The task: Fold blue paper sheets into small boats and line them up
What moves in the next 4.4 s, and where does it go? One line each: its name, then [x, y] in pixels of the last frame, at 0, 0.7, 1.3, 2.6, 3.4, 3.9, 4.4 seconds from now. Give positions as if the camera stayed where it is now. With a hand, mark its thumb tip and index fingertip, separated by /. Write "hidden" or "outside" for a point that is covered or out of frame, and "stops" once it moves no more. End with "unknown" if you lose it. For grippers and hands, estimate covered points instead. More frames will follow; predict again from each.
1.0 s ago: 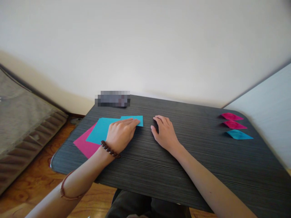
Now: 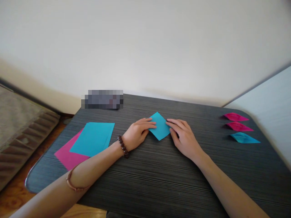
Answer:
left hand: [149, 128]/[157, 128] [151, 133]/[153, 131] [149, 132]/[155, 131] [148, 128]/[149, 126] [149, 129]/[149, 119] [151, 132]/[155, 131] [151, 133]/[155, 129]
right hand: [172, 131]/[166, 124] [166, 136]/[160, 131] [165, 137]/[160, 130] [169, 132]/[170, 134] [169, 130]/[171, 130] [168, 132]/[165, 128] [166, 136]/[164, 126]

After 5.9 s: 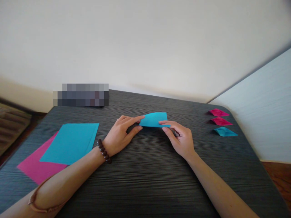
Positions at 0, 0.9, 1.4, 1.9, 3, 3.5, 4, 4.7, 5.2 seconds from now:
blue paper sheet: [154, 121] [148, 124] [150, 127] [150, 129] [149, 130] [149, 130] [149, 130] [149, 130] [152, 137]
left hand: [141, 128]/[145, 117] [144, 134]/[141, 133] [144, 133]/[143, 119] [141, 127]/[135, 134] [140, 127]/[138, 133] [140, 127]/[138, 133] [140, 127]/[139, 131] [140, 127]/[140, 130] [143, 131]/[144, 133]
right hand: [165, 129]/[161, 126] [162, 131]/[161, 136] [160, 133]/[161, 135] [160, 132]/[160, 130] [161, 131]/[161, 120] [160, 131]/[159, 123] [162, 129]/[159, 130] [162, 129]/[160, 132] [163, 130]/[159, 125]

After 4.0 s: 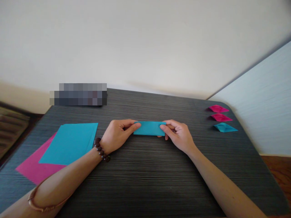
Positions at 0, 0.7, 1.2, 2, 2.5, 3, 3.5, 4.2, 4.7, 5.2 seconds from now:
blue paper sheet: [149, 128] [149, 129] [153, 135] [156, 151] [153, 154] [149, 153] [147, 157] [143, 157] [145, 159] [142, 168]
left hand: [140, 125]/[139, 130] [140, 125]/[140, 129] [143, 129]/[144, 132] [149, 140]/[145, 145] [147, 139]/[148, 144] [147, 136]/[148, 140] [149, 139]/[148, 142] [148, 133]/[144, 140] [148, 138]/[144, 144] [149, 145]/[143, 151]
right hand: [162, 127]/[159, 128] [162, 126]/[160, 130] [164, 128]/[158, 123] [154, 139]/[154, 142] [154, 139]/[154, 141] [154, 135]/[154, 137] [152, 138]/[152, 142] [153, 136]/[154, 139] [152, 139]/[152, 142] [151, 143]/[152, 147]

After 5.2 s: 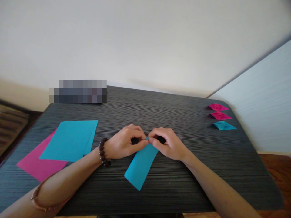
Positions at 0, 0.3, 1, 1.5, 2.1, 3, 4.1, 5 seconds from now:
blue paper sheet: [141, 164] [139, 161] [141, 157] [152, 143] [150, 140] [150, 131] [152, 139] [146, 133]
left hand: [148, 142]/[143, 148] [148, 139]/[144, 144] [148, 141]/[141, 148] [146, 140]/[137, 147] [143, 139]/[129, 144] [141, 130]/[142, 126] [139, 133]/[142, 134] [141, 130]/[147, 126]
right hand: [150, 140]/[151, 144] [150, 138]/[151, 142] [153, 135]/[154, 140] [162, 126]/[162, 132] [161, 125]/[161, 131] [163, 121]/[162, 128] [157, 132]/[156, 135] [156, 129]/[156, 124]

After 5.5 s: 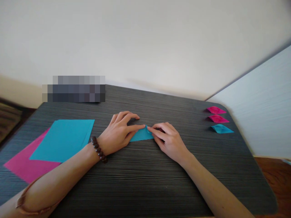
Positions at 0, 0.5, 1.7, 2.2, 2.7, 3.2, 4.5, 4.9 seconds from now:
left hand: [136, 130]/[146, 127] [135, 129]/[146, 127] [145, 132]/[146, 126] [147, 133]/[147, 126] [146, 133]/[147, 126] [147, 132]/[147, 126] [145, 133]/[147, 125] [145, 134]/[147, 128]
right hand: [155, 135]/[147, 129] [156, 136]/[146, 129] [156, 138]/[146, 131] [156, 134]/[149, 129] [159, 136]/[155, 135] [157, 134]/[152, 133] [160, 136]/[153, 133] [157, 136]/[154, 136]

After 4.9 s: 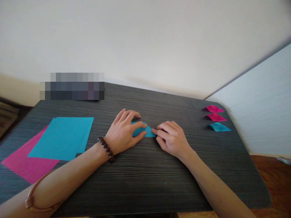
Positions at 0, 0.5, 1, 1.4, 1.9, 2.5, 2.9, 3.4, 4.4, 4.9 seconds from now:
blue paper sheet: [142, 130] [142, 136] [144, 133] [148, 128] [147, 122] stops
left hand: [145, 132]/[147, 126] [134, 131]/[147, 130] [140, 131]/[148, 125] [140, 133]/[147, 124] [141, 132]/[145, 126] [144, 132]/[146, 130] [142, 135]/[149, 130] [145, 135]/[145, 132] [144, 133]/[148, 131] [143, 133]/[148, 132]
right hand: [157, 134]/[153, 134] [155, 134]/[152, 129] [154, 132]/[150, 126] [148, 141]/[150, 122] [152, 136]/[150, 134] [154, 130]/[153, 130] [154, 128]/[157, 129] stops

